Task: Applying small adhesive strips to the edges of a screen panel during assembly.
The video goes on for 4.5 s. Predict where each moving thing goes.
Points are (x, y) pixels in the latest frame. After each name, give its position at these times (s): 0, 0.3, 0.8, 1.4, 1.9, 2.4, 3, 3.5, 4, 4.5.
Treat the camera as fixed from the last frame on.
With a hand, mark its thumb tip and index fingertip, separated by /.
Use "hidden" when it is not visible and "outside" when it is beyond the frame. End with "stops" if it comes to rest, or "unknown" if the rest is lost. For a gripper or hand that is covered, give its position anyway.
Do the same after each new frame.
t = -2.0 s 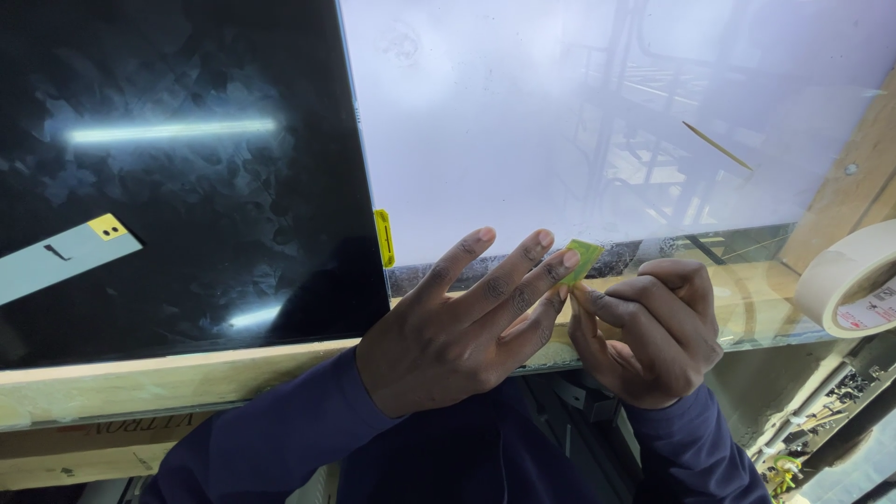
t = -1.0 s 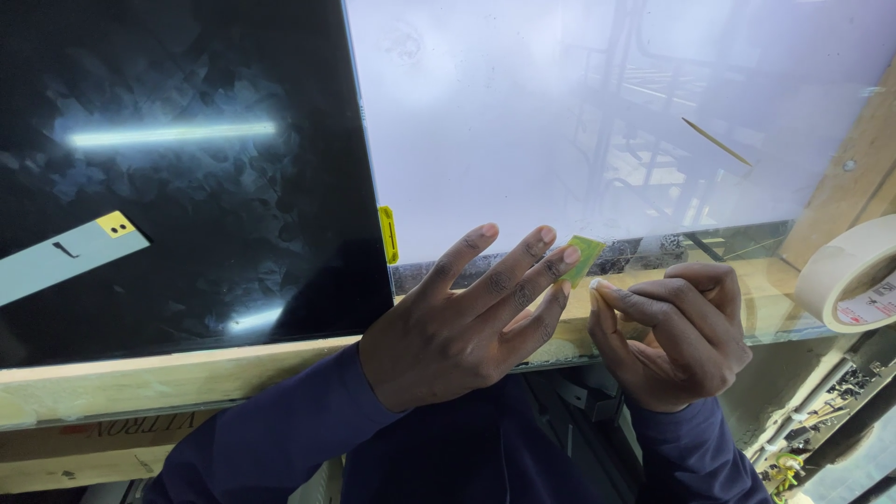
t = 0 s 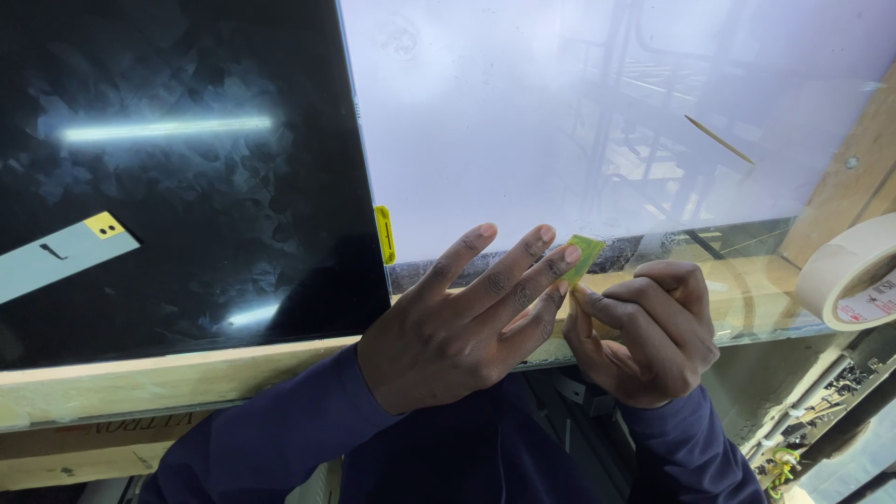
small off-white tissue wad: (574, 288) (581, 287) (582, 284) (593, 281) (587, 288) (619, 284) (604, 276) (602, 271) (599, 271) (592, 269)
left hand: (546, 308)/(560, 291) (551, 304)/(563, 290) (558, 304)/(573, 291) (562, 302)/(579, 288) (563, 303)/(575, 288) (557, 298)/(575, 292) (558, 306)/(588, 278) stops
right hand: (578, 287)/(583, 305) (588, 287)/(589, 300) (583, 283)/(591, 301) (597, 283)/(602, 302) (595, 280)/(597, 309) (625, 279)/(628, 294) (611, 273)/(614, 293) (608, 273)/(610, 288) (598, 272)/(603, 284) (590, 267)/(596, 282)

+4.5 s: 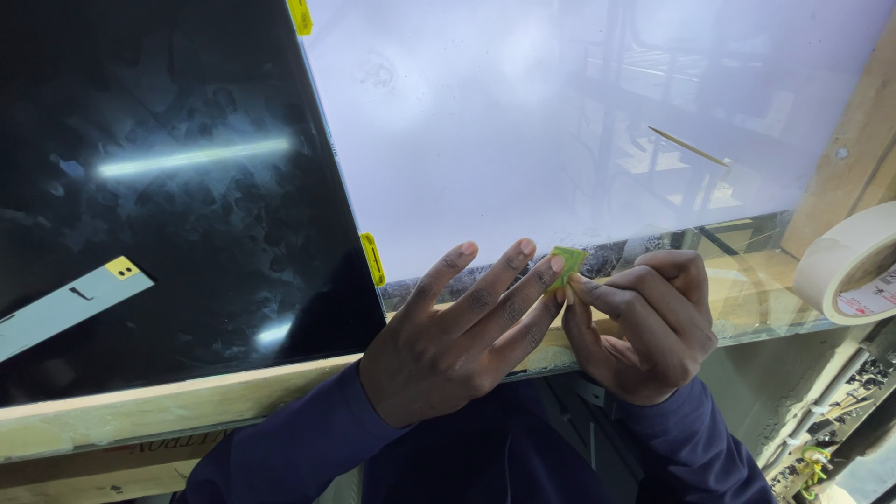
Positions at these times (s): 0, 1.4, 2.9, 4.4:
small off-white tissue wad: (571, 279) (589, 273) (607, 270) (591, 290)
right hand: (568, 278)/(577, 291) (594, 272)/(599, 288) (607, 270)/(615, 286) (591, 292)/(600, 301)

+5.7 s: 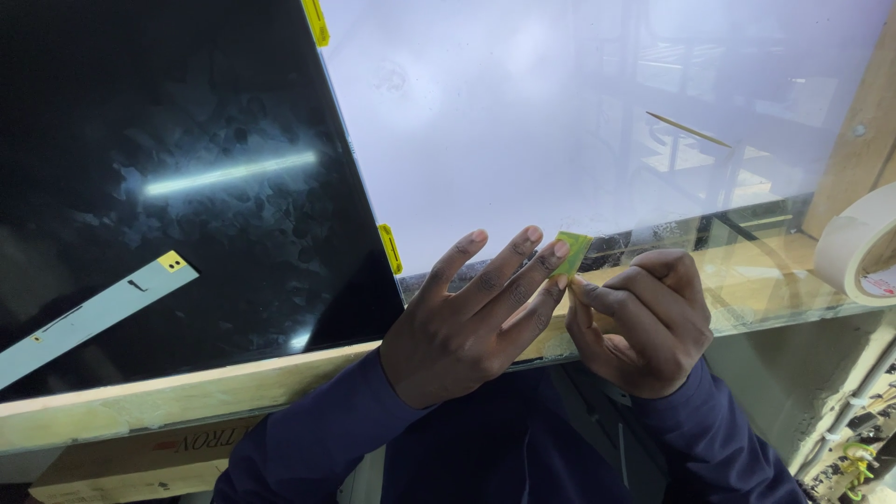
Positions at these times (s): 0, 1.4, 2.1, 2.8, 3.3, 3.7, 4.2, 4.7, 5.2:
small off-white tissue wad: (573, 280) (584, 285) (578, 268) (579, 266) (604, 254) (587, 247) (601, 254) stops
right hand: (577, 283)/(580, 296) (591, 283)/(589, 297) (587, 271)/(588, 285) (583, 267)/(586, 279) (609, 252)/(611, 266) (588, 247)/(594, 261) (606, 257)/(608, 267) (610, 253)/(614, 269) (605, 250)/(610, 270)

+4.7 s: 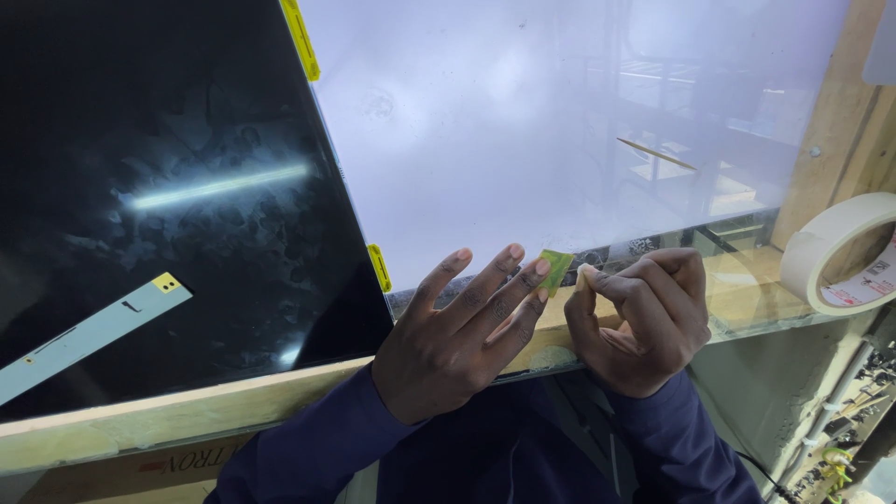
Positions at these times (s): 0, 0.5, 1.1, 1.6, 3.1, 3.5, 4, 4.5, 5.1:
small yellow-green flexible film strip: (553, 270) (553, 272) (551, 271) (571, 271) stops
small off-white tissue wad: (582, 269) (580, 271) (587, 267) (608, 272) (646, 457) hidden hidden hidden hidden
left hand: (521, 311)/(541, 299) (523, 315)/(540, 301) (521, 316)/(544, 303) (528, 320)/(557, 302) (550, 465)/(609, 457) outside outside outside outside
right hand: (588, 270)/(592, 286) (583, 267)/(588, 286) (590, 260)/(598, 286) (612, 266)/(620, 293) (654, 458)/(643, 445) outside outside outside outside

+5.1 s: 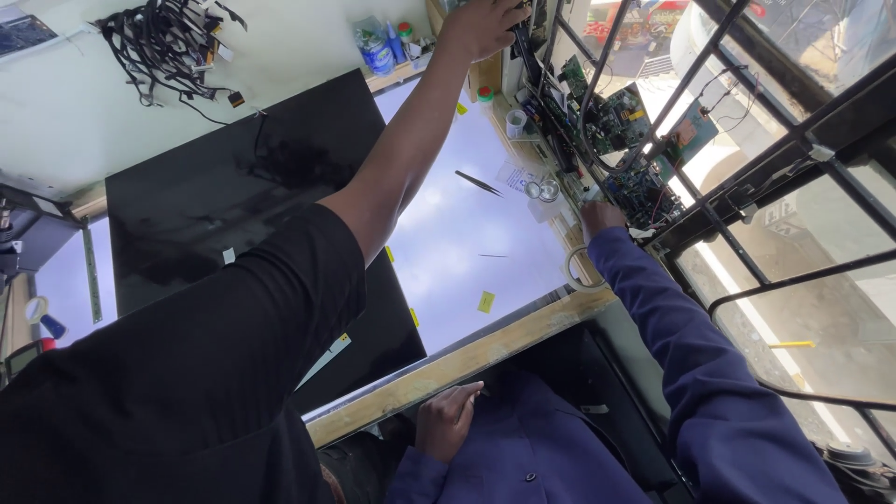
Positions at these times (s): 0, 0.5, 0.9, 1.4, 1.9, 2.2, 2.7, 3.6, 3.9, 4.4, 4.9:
small white tissue piece: hidden (562, 248) (565, 341) (554, 358) (545, 366) (550, 365) (543, 374) (534, 383) (529, 380) (525, 384) (516, 391)
left hand: (471, 397)/(483, 385) (504, 371)/(522, 361) (556, 356)/(552, 331) (553, 369)/(550, 354) (542, 370)/(539, 360) (542, 373)/(534, 362) (535, 376)/(534, 371) (524, 391)/(525, 377) (525, 392)/(517, 376) (508, 393)/(507, 383) (514, 403)/(504, 387)
right hand: (596, 222)/(590, 222) (563, 253)/(563, 247) (569, 341)/(557, 330) (560, 367)/(562, 356) (553, 376)/(557, 356) (561, 368)/(560, 357) (554, 372)/(555, 364) (543, 379)/(541, 375) (535, 378)/(528, 359) (532, 379)/(526, 378) (526, 381)/(519, 382)

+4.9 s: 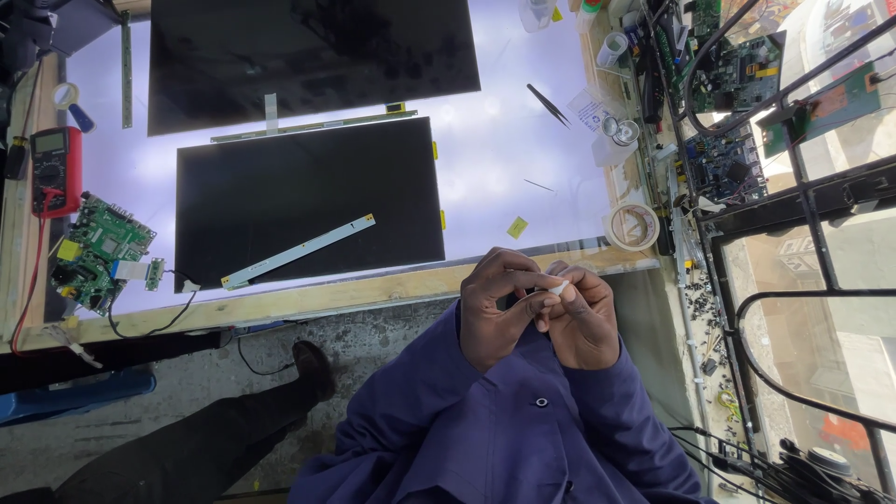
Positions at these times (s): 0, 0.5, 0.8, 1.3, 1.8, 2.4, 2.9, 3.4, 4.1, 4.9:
small white tissue piece: (557, 288) (556, 292) (556, 290) (546, 287) (549, 293) (547, 292) (547, 289) (545, 290) (546, 297) (634, 122)
left hand: (559, 293)/(556, 276) (558, 300)/(554, 282) (556, 291)/(557, 276) (546, 283)/(547, 271) (550, 294)/(548, 277) (546, 292)/(543, 282) (546, 283)/(547, 274) (544, 287)/(545, 282) (547, 289)/(544, 296) (482, 276)/(490, 270)
right hand: (565, 285)/(557, 285) (561, 290)/(552, 288) (562, 283)/(553, 280) (557, 282)/(545, 276) (554, 282)/(542, 283) (552, 285)/(544, 292) (555, 285)/(546, 287) (554, 285)/(543, 279) (552, 296)/(542, 300) (633, 117)/(635, 118)

